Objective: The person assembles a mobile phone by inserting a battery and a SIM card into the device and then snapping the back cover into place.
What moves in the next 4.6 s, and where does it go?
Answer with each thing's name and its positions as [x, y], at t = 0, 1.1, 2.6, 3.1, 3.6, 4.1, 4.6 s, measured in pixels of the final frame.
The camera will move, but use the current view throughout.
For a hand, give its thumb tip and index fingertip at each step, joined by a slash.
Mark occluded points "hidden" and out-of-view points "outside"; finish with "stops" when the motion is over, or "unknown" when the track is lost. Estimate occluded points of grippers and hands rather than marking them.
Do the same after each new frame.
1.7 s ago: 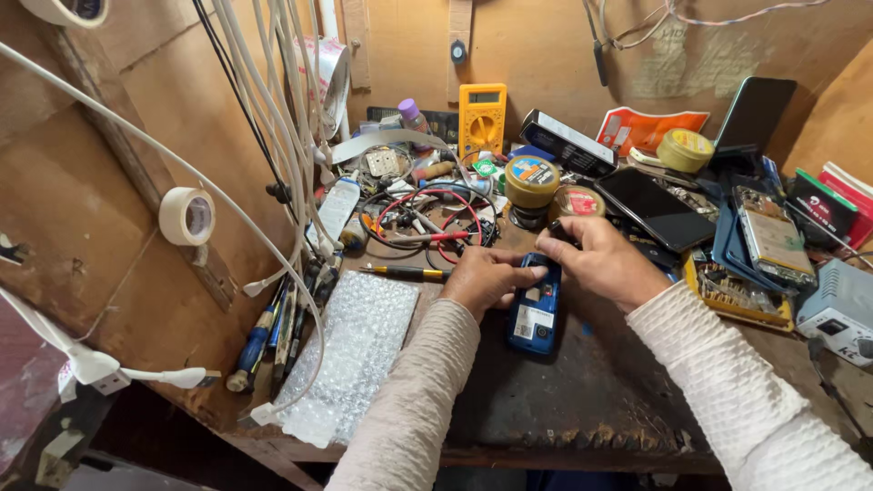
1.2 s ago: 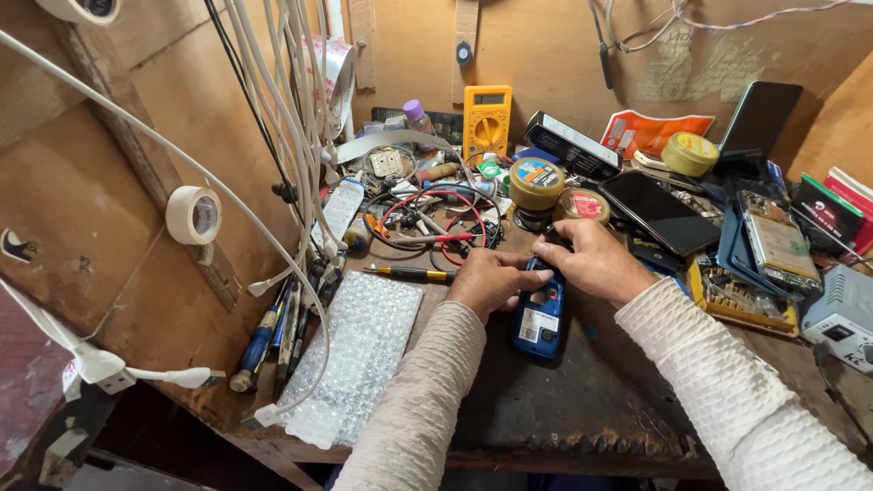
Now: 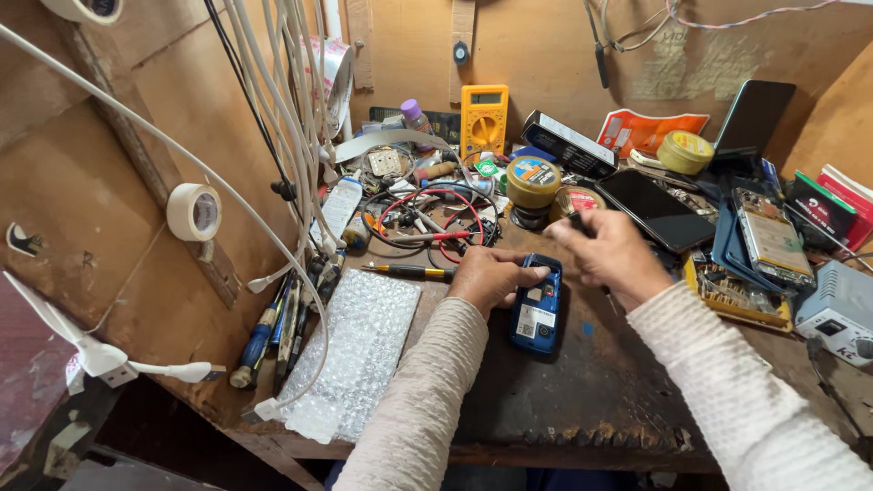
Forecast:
black precision screwdriver: [581, 225] [584, 222] [581, 227] [580, 227] [580, 227] [577, 229] [562, 219]
right hand: [553, 229]/[563, 243] [588, 202]/[599, 185] [582, 207]/[596, 195] [586, 208]/[600, 195] [584, 209]/[598, 197] [576, 208]/[591, 198] [553, 210]/[569, 184]

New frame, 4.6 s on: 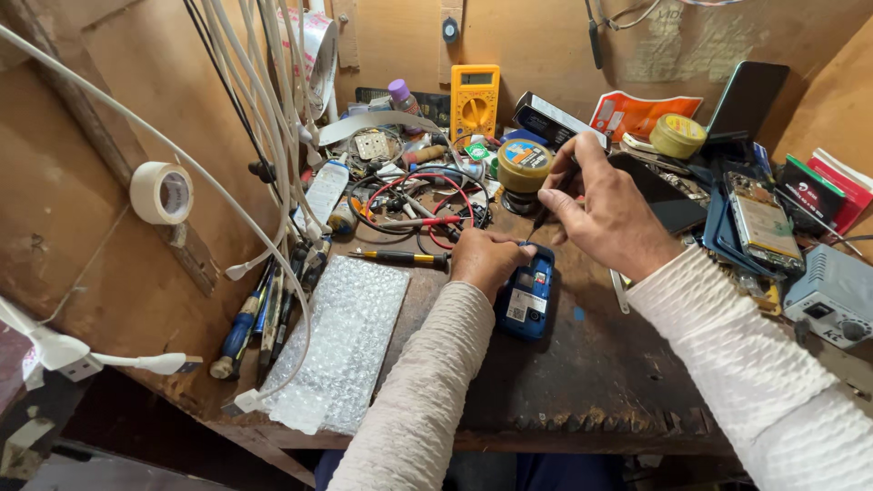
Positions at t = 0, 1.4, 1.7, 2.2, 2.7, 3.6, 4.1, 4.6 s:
black precision screwdriver: [550, 202] [553, 187] [550, 180] [551, 182] [554, 177] [545, 179] [545, 180] [552, 180]
right hand: [542, 193]/[558, 166] [545, 183]/[555, 160] [540, 174]/[557, 156] [544, 183]/[557, 165] [532, 176]/[560, 146] [533, 185]/[546, 163] [528, 184]/[551, 161] [532, 184]/[555, 164]

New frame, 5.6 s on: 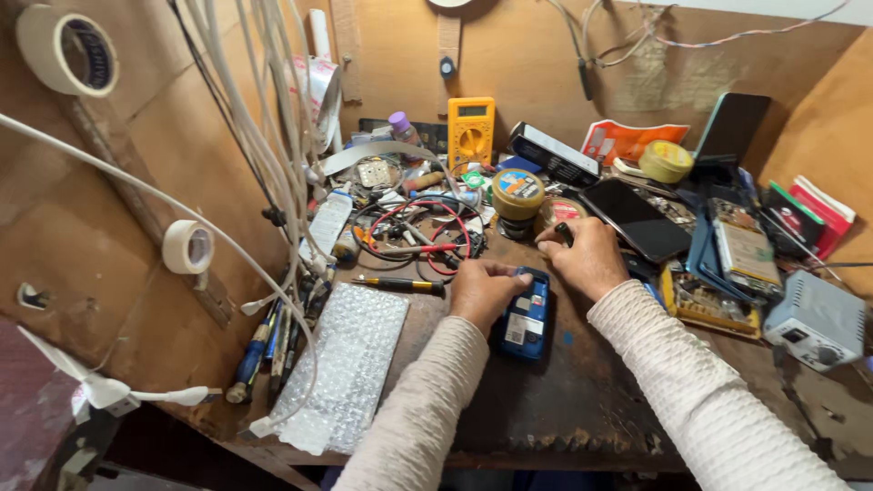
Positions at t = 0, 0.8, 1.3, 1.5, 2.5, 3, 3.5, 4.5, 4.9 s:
blue mobile phone: [525, 315] [526, 314] [527, 315] [526, 316] [526, 315] [530, 307] [541, 301] [555, 299] [552, 298]
black precision screwdriver: [563, 233] [551, 240] [552, 237] [542, 235] [572, 257] [578, 257] [581, 256] [542, 241] [539, 241]
left hand: [530, 278]/[521, 276] [528, 280]/[519, 274] [528, 280]/[519, 276] [528, 280]/[517, 276] [530, 278]/[527, 265] [514, 259]/[499, 260] [509, 274]/[511, 267] [524, 276]/[526, 263] [524, 276]/[526, 263]
right hand: [542, 245]/[542, 238] [538, 248]/[532, 238] [534, 245]/[537, 238] [526, 243]/[530, 239] [555, 274]/[571, 270] [556, 281]/[568, 270] [558, 264]/[572, 264] [518, 260]/[521, 259] [516, 262]/[523, 255]

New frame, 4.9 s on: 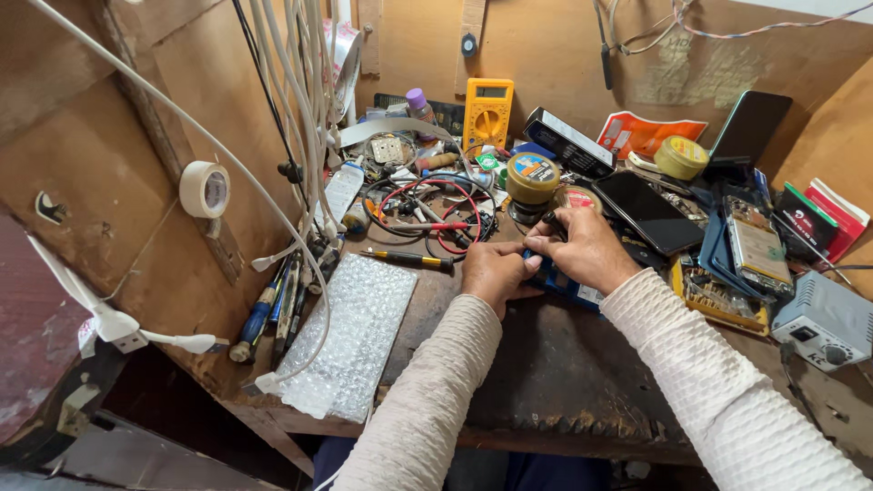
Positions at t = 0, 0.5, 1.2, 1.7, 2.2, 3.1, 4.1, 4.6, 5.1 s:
black precision screwdriver: [554, 224] [570, 223] [563, 233] [547, 233] [556, 229] [571, 215] [579, 226] stops
right hand: [530, 243]/[536, 238] [540, 237]/[537, 235] [540, 244]/[543, 232] [532, 244]/[536, 235] [533, 241]/[534, 244] [548, 226]/[544, 225] [585, 213]/[597, 202] [578, 220]/[589, 207] [579, 219]/[591, 207]

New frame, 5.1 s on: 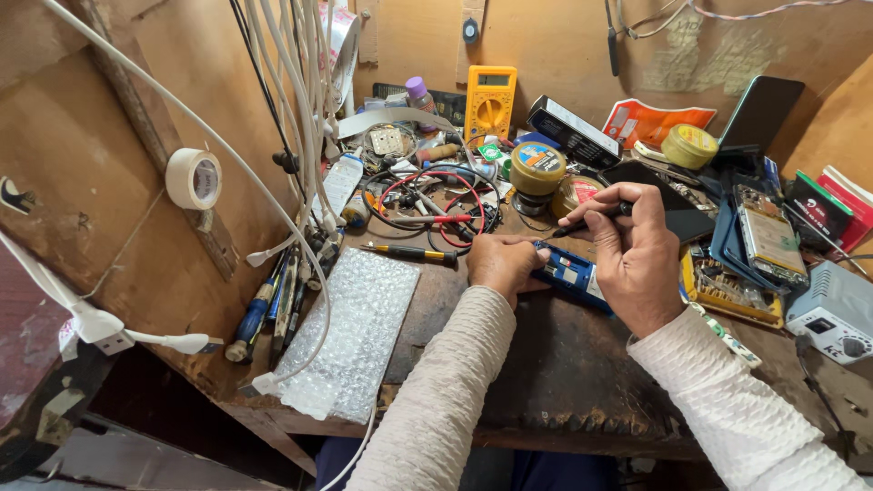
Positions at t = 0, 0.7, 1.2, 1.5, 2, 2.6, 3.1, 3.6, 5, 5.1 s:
black precision screwdriver: [587, 221] [573, 215] [567, 209] [574, 200] [577, 202] [574, 203] [575, 202] [576, 202] [584, 207] [584, 209]
right hand: [592, 211]/[605, 198] [557, 198]/[584, 190] [560, 202]/[577, 175] [560, 201]/[578, 174] [559, 197]/[588, 173] [561, 206]/[582, 181] [559, 205]/[591, 185] [555, 203]/[589, 175] [573, 196]/[590, 183] [574, 200]/[592, 187]

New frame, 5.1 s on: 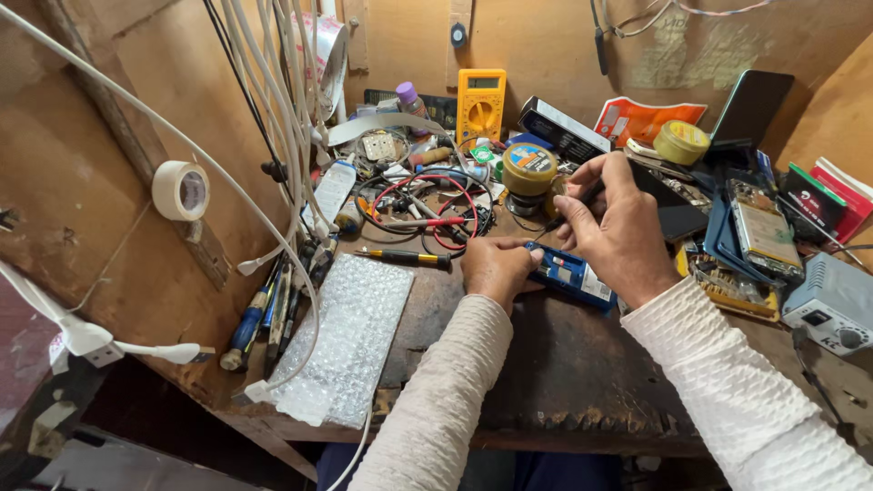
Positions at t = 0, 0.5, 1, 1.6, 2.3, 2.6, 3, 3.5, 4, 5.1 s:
right hand: [561, 199]/[579, 184] [562, 204]/[579, 191] [546, 201]/[579, 188] [549, 201]/[577, 183] [556, 202]/[576, 185] [555, 203]/[569, 185] [555, 202]/[573, 182] [545, 202]/[575, 185] [549, 206]/[578, 184] [540, 220]/[567, 196]

